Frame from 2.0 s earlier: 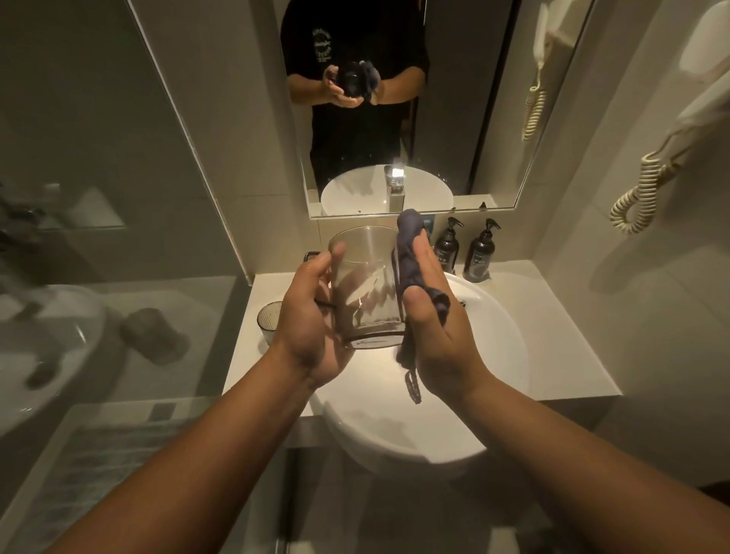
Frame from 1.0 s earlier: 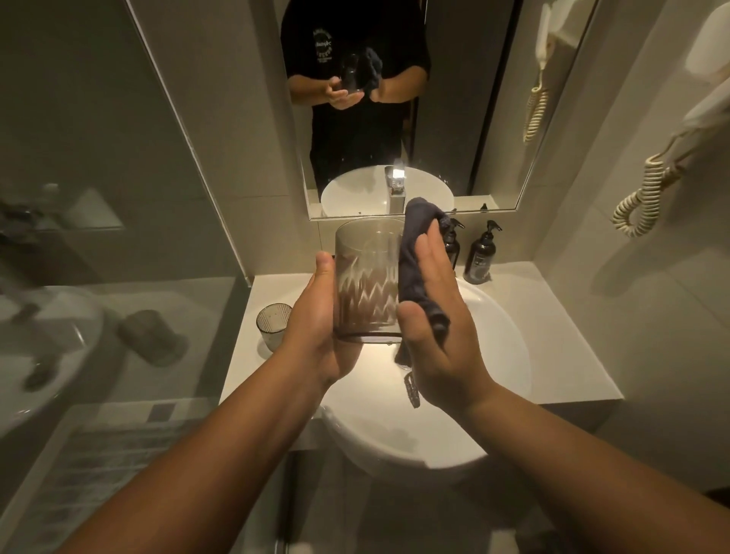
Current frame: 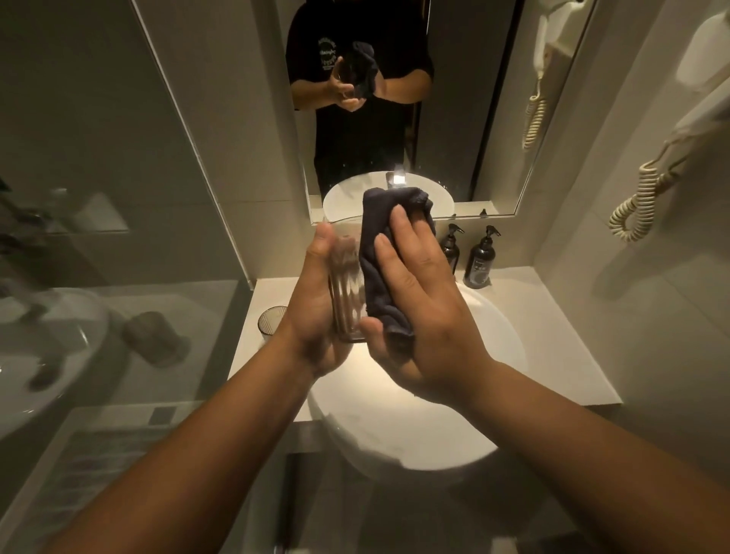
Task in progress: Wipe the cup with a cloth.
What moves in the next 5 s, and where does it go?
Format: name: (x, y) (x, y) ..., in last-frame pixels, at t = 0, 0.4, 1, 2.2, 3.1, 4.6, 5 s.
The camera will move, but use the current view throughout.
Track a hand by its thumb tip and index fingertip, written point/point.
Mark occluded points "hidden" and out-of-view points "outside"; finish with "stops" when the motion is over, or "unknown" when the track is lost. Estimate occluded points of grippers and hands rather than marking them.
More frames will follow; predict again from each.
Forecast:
clear fluted mug with handle: (354, 282) (355, 278) (346, 282) (345, 279) (336, 285) (332, 274) (330, 286)
dark purple-gray cloth: (381, 257) (404, 266) (371, 253) (378, 270) (380, 279) (360, 270) (376, 329)
left hand: (324, 225)/(390, 234) (308, 229)/(382, 243) (325, 215)/(365, 227) (326, 231)/(358, 247) (312, 246)/(360, 273) (308, 246)/(368, 267) (294, 256)/(341, 269)
right hand: (359, 305)/(378, 235) (394, 284)/(402, 223) (352, 304)/(366, 235) (367, 313)/(370, 244) (374, 332)/(368, 291) (387, 324)/(363, 284) (400, 365)/(371, 331)

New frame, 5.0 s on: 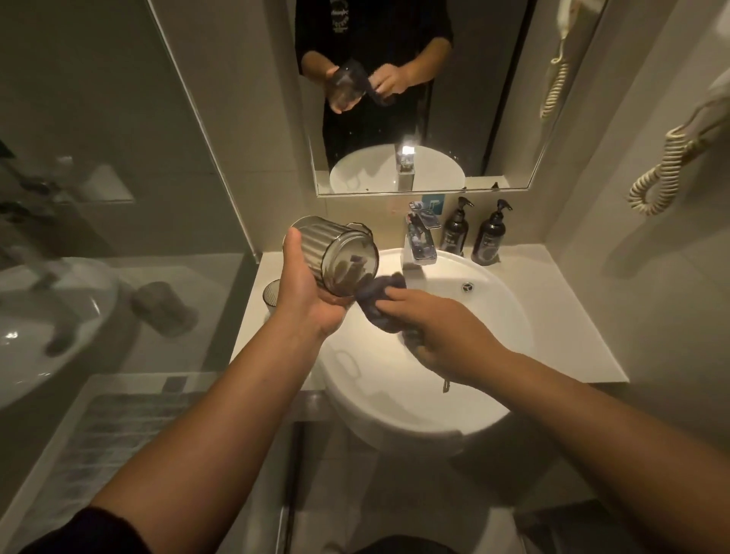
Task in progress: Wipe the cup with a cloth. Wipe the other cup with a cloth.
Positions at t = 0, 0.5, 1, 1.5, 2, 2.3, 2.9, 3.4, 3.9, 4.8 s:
clear fluted mug with handle: (333, 255) (330, 264) (350, 289) (374, 307) (309, 241) (293, 231) (297, 253) stops
smoky ribbed glass cup: (273, 297) (273, 297) (273, 297) (273, 297) (273, 297) (273, 297) (273, 297) (273, 297) (273, 297) (330, 267)
dark purple-gray cloth: (380, 300) (420, 368) (414, 418) (435, 425) stops
left hand: (297, 224)/(345, 239) (296, 235)/(337, 243) (324, 262)/(349, 266) (391, 301)/(341, 269) (307, 264)/(284, 223) (295, 245)/(277, 214) (295, 265)/(286, 241) (296, 262)/(289, 239) (267, 257)/(261, 255) (337, 286)/(320, 245)
right hand: (402, 336)/(375, 301) (432, 394)/(424, 382) (405, 478)/(409, 407) (381, 329)/(386, 273) (308, 265)/(321, 211) (285, 244)/(299, 210) (293, 263)/(301, 238) (303, 261)/(309, 238) (304, 265)/(310, 244) (353, 269)/(350, 242)

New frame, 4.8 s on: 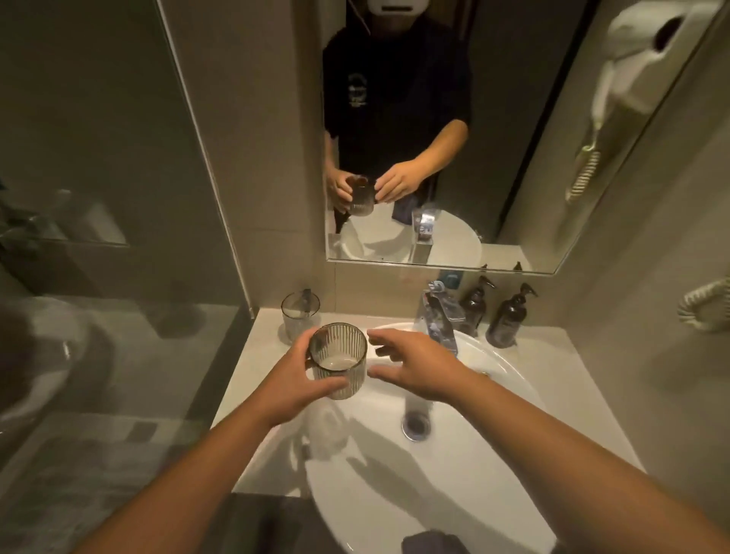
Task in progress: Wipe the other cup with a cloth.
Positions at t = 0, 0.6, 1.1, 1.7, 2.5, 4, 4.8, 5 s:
smoky ribbed glass cup: (338, 359) (386, 453) (376, 478) (404, 527) (425, 487) (490, 542) (506, 516) (510, 511)
dark purple-gray cloth: (433, 544) outside (419, 548) (428, 462) (449, 497) (520, 526) (489, 513) (521, 518)
left hand: (344, 383)/(328, 329) (410, 482)/(373, 419) (398, 506)/(365, 437) outside/(421, 458) (380, 432)/(425, 449) (442, 489)/(476, 439) (482, 407)/(532, 447) (468, 418)/(521, 425)
right hand: (367, 371)/(365, 333) outside/(441, 553) outside outside/(435, 522) outside outside outside outside

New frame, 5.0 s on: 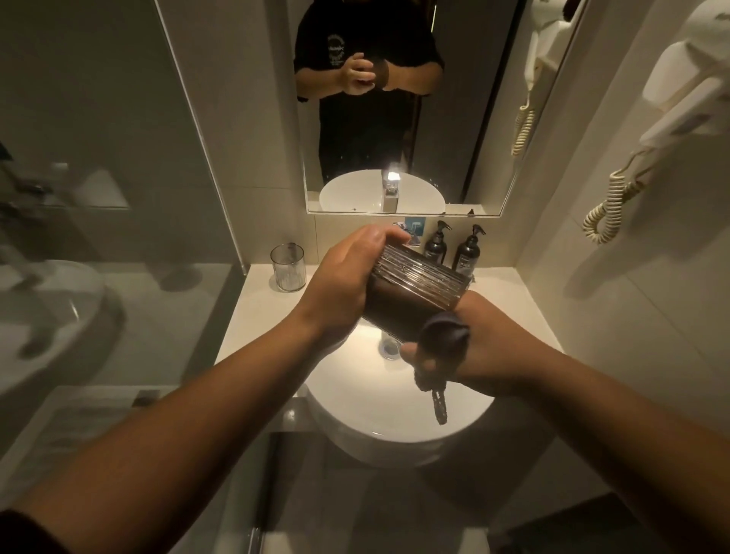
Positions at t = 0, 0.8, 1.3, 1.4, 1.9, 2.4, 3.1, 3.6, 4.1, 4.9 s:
smoky ribbed glass cup: (413, 292) (418, 292) (419, 301) (421, 305) (369, 262) (389, 256) (376, 293) (392, 284) (391, 277) (392, 265)
dark purple-gray cloth: (440, 339) (428, 354) (460, 333) (472, 322) (501, 290) (421, 268) (395, 265) (419, 266) (417, 248) (432, 260)
left hand: (380, 227)/(414, 236) (391, 212)/(423, 239) (387, 234)/(418, 234) (384, 242)/(417, 237) (318, 230)/(347, 230) (363, 248)/(390, 254) (363, 231)/(416, 240) (363, 236)/(415, 253) (363, 230)/(410, 250) (354, 209)/(408, 233)
right hand: (392, 341)/(395, 294) (440, 348)/(458, 357) (413, 354)/(406, 295) (427, 361)/(400, 295) (492, 276)/(456, 248) (375, 319)/(412, 250) (373, 319)/(387, 250) (421, 285)/(427, 232) (411, 283)/(419, 229) (434, 256)/(443, 205)

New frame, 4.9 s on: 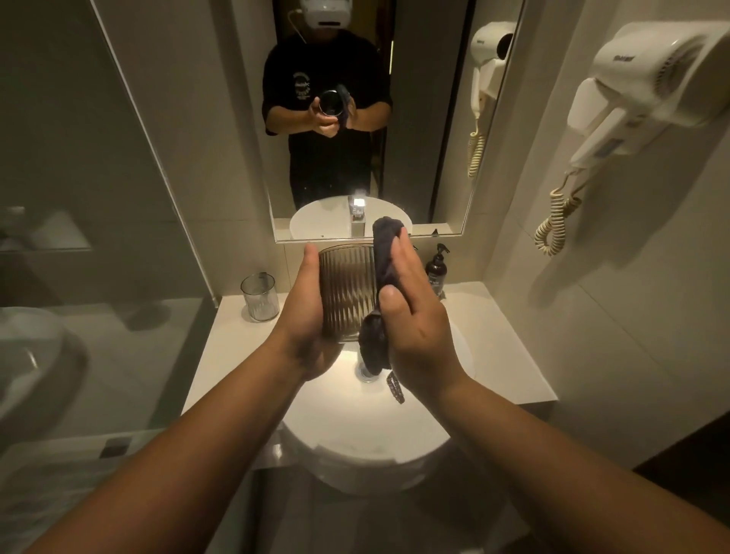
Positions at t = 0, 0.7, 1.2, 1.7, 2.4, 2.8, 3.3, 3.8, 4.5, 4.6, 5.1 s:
smoky ribbed glass cup: (350, 291) (344, 301) (340, 294) (343, 307) (336, 302) (353, 297) (337, 303) (362, 299) (371, 310) (370, 311) (356, 301)
dark purple-gray cloth: (383, 286) (365, 271) (360, 257) (364, 267) (354, 249) (389, 284) (352, 254) (398, 289) (398, 289) (404, 306) (399, 283)
left hand: (309, 241)/(364, 259) (310, 243)/(374, 262) (306, 236)/(359, 256) (315, 244)/(377, 269) (318, 228)/(370, 240) (319, 238)/(380, 272) (313, 233)/(372, 244) (323, 236)/(384, 269) (332, 237)/(395, 270) (327, 241)/(384, 277) (325, 261)/(366, 284)
right hand: (384, 282)/(391, 233) (368, 298)/(367, 243) (361, 290)/(364, 237) (365, 302)/(370, 243) (346, 300)/(354, 247) (396, 283)/(396, 228) (347, 304)/(354, 251) (407, 281)/(408, 232) (404, 293)/(405, 241) (412, 285)/(398, 260) (395, 305)/(399, 257)

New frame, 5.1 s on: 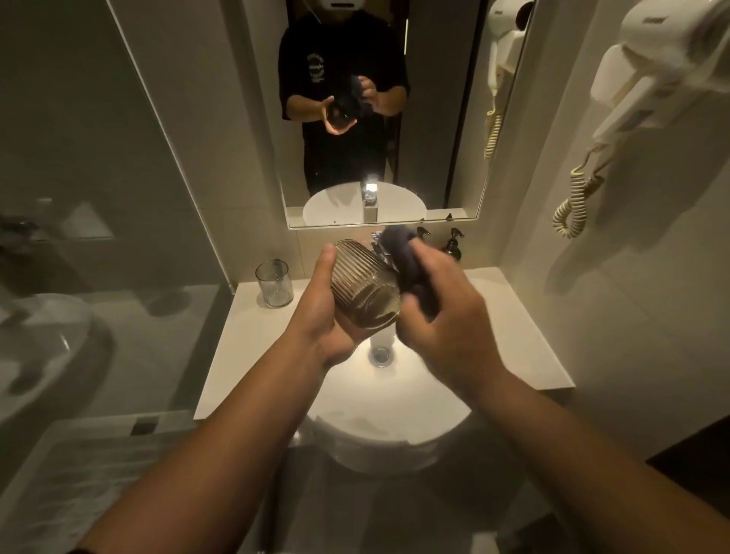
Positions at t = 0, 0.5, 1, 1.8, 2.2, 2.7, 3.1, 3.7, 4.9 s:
smoky ribbed glass cup: (365, 284) (355, 274) (344, 275) (361, 288) (318, 296) (337, 379) (335, 388) (303, 279) (315, 272)
dark purple-gray cloth: (408, 266) (365, 299) (425, 298) (380, 297) (416, 388) (386, 428) (410, 446) (410, 446) hidden
left hand: (333, 245)/(375, 268) (321, 244)/(365, 271) (313, 237)/(353, 264) (337, 255)/(378, 281) (293, 268)/(308, 280) (355, 385)/(310, 346) (349, 399)/(310, 352) (301, 294)/(285, 263) (315, 276)/(304, 265)
right hand: (403, 287)/(407, 239) (356, 339)/(345, 320) (433, 286)/(428, 242) (396, 329)/(385, 302) (443, 399)/(414, 390) (378, 468)/(388, 428) (366, 417)/(369, 365) (309, 295)/(311, 262) (323, 279)/(328, 262)

